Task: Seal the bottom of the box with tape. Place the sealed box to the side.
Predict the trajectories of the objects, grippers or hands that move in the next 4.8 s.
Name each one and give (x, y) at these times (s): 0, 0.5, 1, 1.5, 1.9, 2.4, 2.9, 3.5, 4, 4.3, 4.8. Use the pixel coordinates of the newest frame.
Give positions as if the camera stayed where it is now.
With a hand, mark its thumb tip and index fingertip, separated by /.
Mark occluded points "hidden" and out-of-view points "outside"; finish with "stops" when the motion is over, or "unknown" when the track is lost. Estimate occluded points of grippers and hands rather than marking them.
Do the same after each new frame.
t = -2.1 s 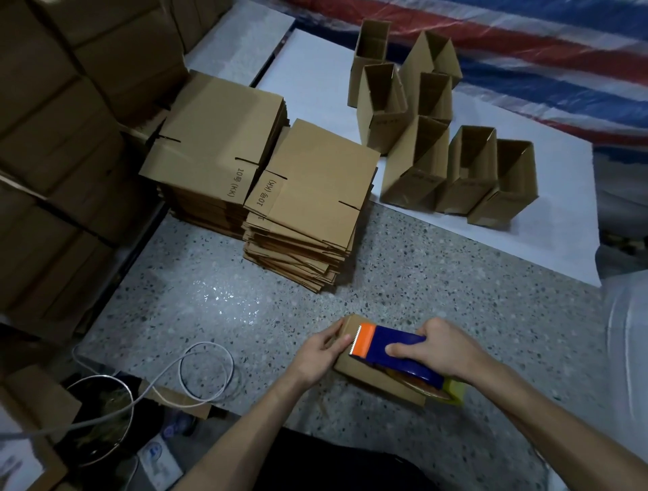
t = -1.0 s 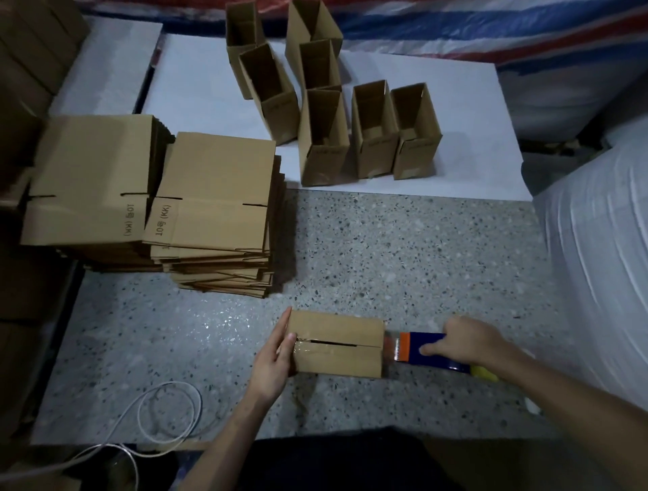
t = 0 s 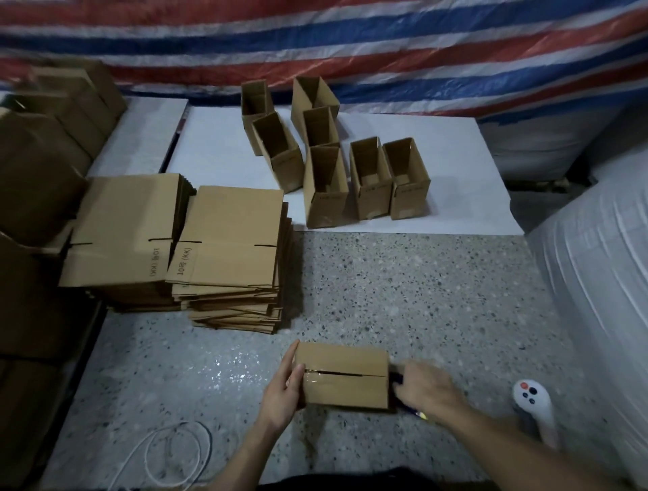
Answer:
blue and orange tape dispenser: (405, 393) (420, 374) (420, 382) stops
small cardboard box: (342, 376) (343, 377) (342, 377) (336, 305) (342, 306) (333, 235) (340, 240) (478, 230) (457, 182) (463, 173) (459, 171)
small cardboard box: (326, 186) (326, 186) (326, 186) (326, 186) (326, 186) (326, 186) (326, 186) (325, 185) (351, 185) (362, 169) (358, 166)
small cardboard box: (371, 177) (371, 177) (371, 177) (371, 177) (371, 177) (371, 177) (371, 177) (371, 177) (385, 172) (395, 159) (392, 159)
small cardboard box: (407, 178) (407, 178) (407, 178) (407, 178) (407, 178) (407, 178) (407, 178) (407, 178) (420, 172) (429, 162) (425, 162)
left hand: (301, 361)/(298, 338) (329, 372)/(303, 348) (325, 364)/(311, 356) (332, 325)/(298, 302) (335, 337)/(323, 308) (330, 264)/(315, 240) (325, 246)/(331, 248) (324, 183)/(306, 179) (338, 194)/(333, 178) (353, 167)/(343, 166) (346, 165)/(343, 159)
right hand: (393, 378)/(399, 377) (399, 359)/(418, 359) (359, 347)/(373, 339) (376, 324)/(376, 301) (336, 355)/(358, 315) (337, 268)/(351, 243) (349, 253)/(358, 251) (494, 248)/(496, 239) (475, 194)/(474, 183) (480, 177)/(482, 172) (469, 168)/(487, 165)

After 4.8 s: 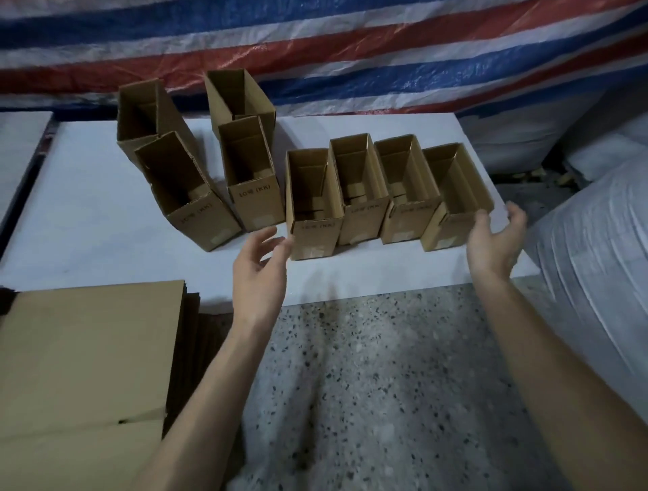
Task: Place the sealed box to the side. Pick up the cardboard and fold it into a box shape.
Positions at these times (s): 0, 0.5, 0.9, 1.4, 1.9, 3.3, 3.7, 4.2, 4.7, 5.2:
small cardboard box: (86, 385) (86, 385) (87, 404) outside outside outside outside outside outside outside
left hand: (284, 238)/(278, 224) outside/(117, 430) outside outside outside outside outside outside outside outside
right hand: (483, 212)/(507, 203) (268, 429)/(259, 423) outside outside outside outside outside outside outside outside

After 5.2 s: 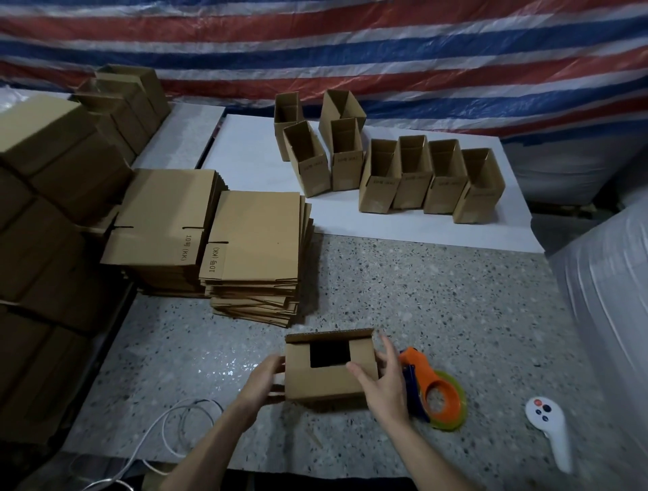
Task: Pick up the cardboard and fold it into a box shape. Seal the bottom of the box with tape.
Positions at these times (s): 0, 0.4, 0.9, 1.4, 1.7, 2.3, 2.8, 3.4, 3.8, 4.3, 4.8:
blue and orange tape dispenser: (432, 389) (432, 389) (432, 389) (432, 389) (432, 389) (426, 374) (377, 326) (352, 345) (349, 348) (345, 341) (352, 346)
small cardboard box: (330, 370) (345, 358) (351, 356) (351, 356) (350, 360) (350, 362) (348, 363) (348, 373) (338, 374) stops
left hand: (282, 350)/(292, 363) (318, 368)/(291, 311) (323, 364)/(311, 334) (337, 378)/(322, 335) (336, 386)/(330, 346) (327, 382)/(329, 344) (335, 380)/(330, 343) (333, 382)/(329, 359) (309, 349)/(324, 340) (309, 347)/(315, 353) (299, 364)/(306, 363)
right hand: (346, 363)/(375, 331) (357, 359)/(393, 312) (373, 369)/(370, 353) (368, 366)/(377, 349) (371, 363)/(377, 354) (415, 386)/(422, 386) (381, 322)/(394, 337) (350, 336)/(367, 345) (349, 340)/(367, 349) (343, 333)/(359, 345) (348, 338)/(369, 348)

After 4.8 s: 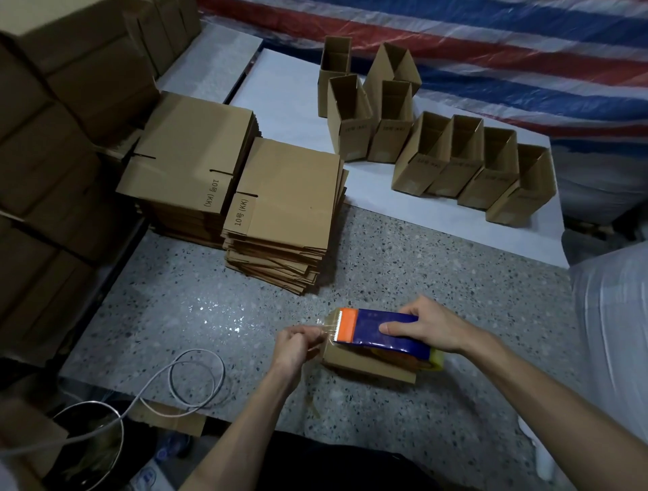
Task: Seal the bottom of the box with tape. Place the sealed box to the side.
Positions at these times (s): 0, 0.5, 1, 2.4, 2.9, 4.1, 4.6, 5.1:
blue and orange tape dispenser: (384, 335) (388, 343) (385, 340) (471, 369) (471, 374) (455, 347) (433, 373) (433, 373)
small cardboard box: (370, 360) (370, 360) (377, 361) (394, 356) (387, 355) (386, 356) (379, 356) (374, 359)
left hand: (314, 337)/(321, 337) (315, 344)/(322, 346) (334, 327)/(334, 318) (369, 346)/(349, 326) (354, 341)/(354, 327) (356, 342)/(356, 328) (356, 337)/(342, 325) (338, 308)/(346, 346)
right hand: (379, 325)/(398, 339) (376, 335)/(397, 344) (373, 328)/(397, 339) (471, 359)/(492, 372) (479, 368)/(504, 381) (461, 343)/(470, 358) (422, 316)/(420, 328) (404, 321)/(404, 332)

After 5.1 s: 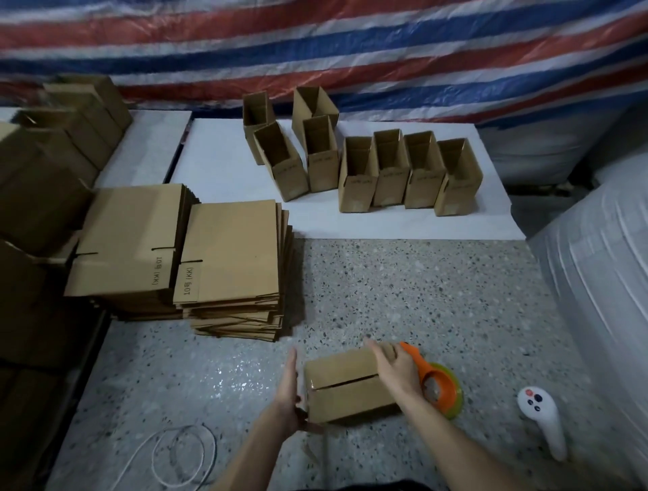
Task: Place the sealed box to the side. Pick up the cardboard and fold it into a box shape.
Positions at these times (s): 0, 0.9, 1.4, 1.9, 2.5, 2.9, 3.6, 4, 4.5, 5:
small cardboard box: (350, 386) (328, 262) (320, 192) (327, 174) (326, 181) stops
small cardboard box: (228, 252) (228, 252) (228, 252) (228, 252) (230, 248) (229, 250) (364, 381) (311, 348) (308, 371) (311, 376)
small cardboard box: (321, 153) (321, 153) (321, 153) (320, 131) (322, 125) stops
left hand: (301, 346)/(319, 381) (324, 294)/(305, 273) (316, 221)/(301, 206) (316, 199)/(305, 191) (244, 280)/(199, 271) (222, 289)/(180, 283) (276, 357)/(240, 287) (260, 365)/(253, 351) (282, 379)/(236, 355) (289, 363)/(253, 340)
right hand: (369, 339)/(376, 349) (326, 296)/(343, 272) (323, 219)/(335, 210) (323, 199)/(324, 207) (266, 272)/(280, 259) (276, 278)/(285, 263) (382, 396)/(359, 393) (403, 329)/(389, 327) (347, 360)/(360, 334) (346, 363)/(355, 350)

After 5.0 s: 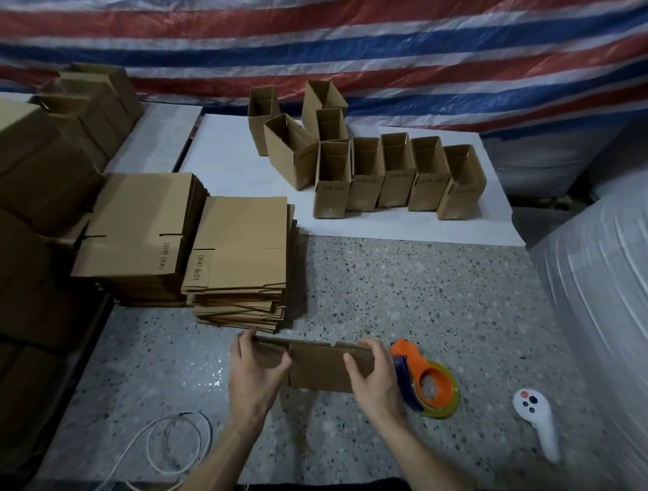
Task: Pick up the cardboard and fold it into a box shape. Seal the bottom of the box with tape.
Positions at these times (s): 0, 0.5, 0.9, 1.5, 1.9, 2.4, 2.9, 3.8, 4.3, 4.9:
blue and orange tape dispenser: (423, 380) (423, 380) (423, 380) (423, 380) (423, 380) (423, 380) (423, 380) (422, 372) (405, 351) (338, 367)
small cardboard box: (312, 364) (329, 369) (327, 379) (326, 381) (327, 379) (326, 380) (328, 378) (329, 380) (328, 380) (329, 398)
left hand: (291, 351)/(256, 327) (288, 396)/(283, 334) (281, 386)/(283, 339) (307, 380)/(283, 368) (305, 379)/(280, 371) (296, 387)/(288, 376) (294, 386)/(282, 352) (307, 391)/(306, 362) (306, 390)/(305, 359) (292, 374)/(300, 364)
right hand: (347, 354)/(356, 342) (379, 360)/(373, 350) (352, 385)/(369, 387) (349, 383)/(365, 387) (354, 409)/(353, 388) (347, 377)/(377, 328) (347, 379)/(362, 336) (399, 368)/(410, 370) (403, 355)/(407, 366) (323, 360)/(348, 372)

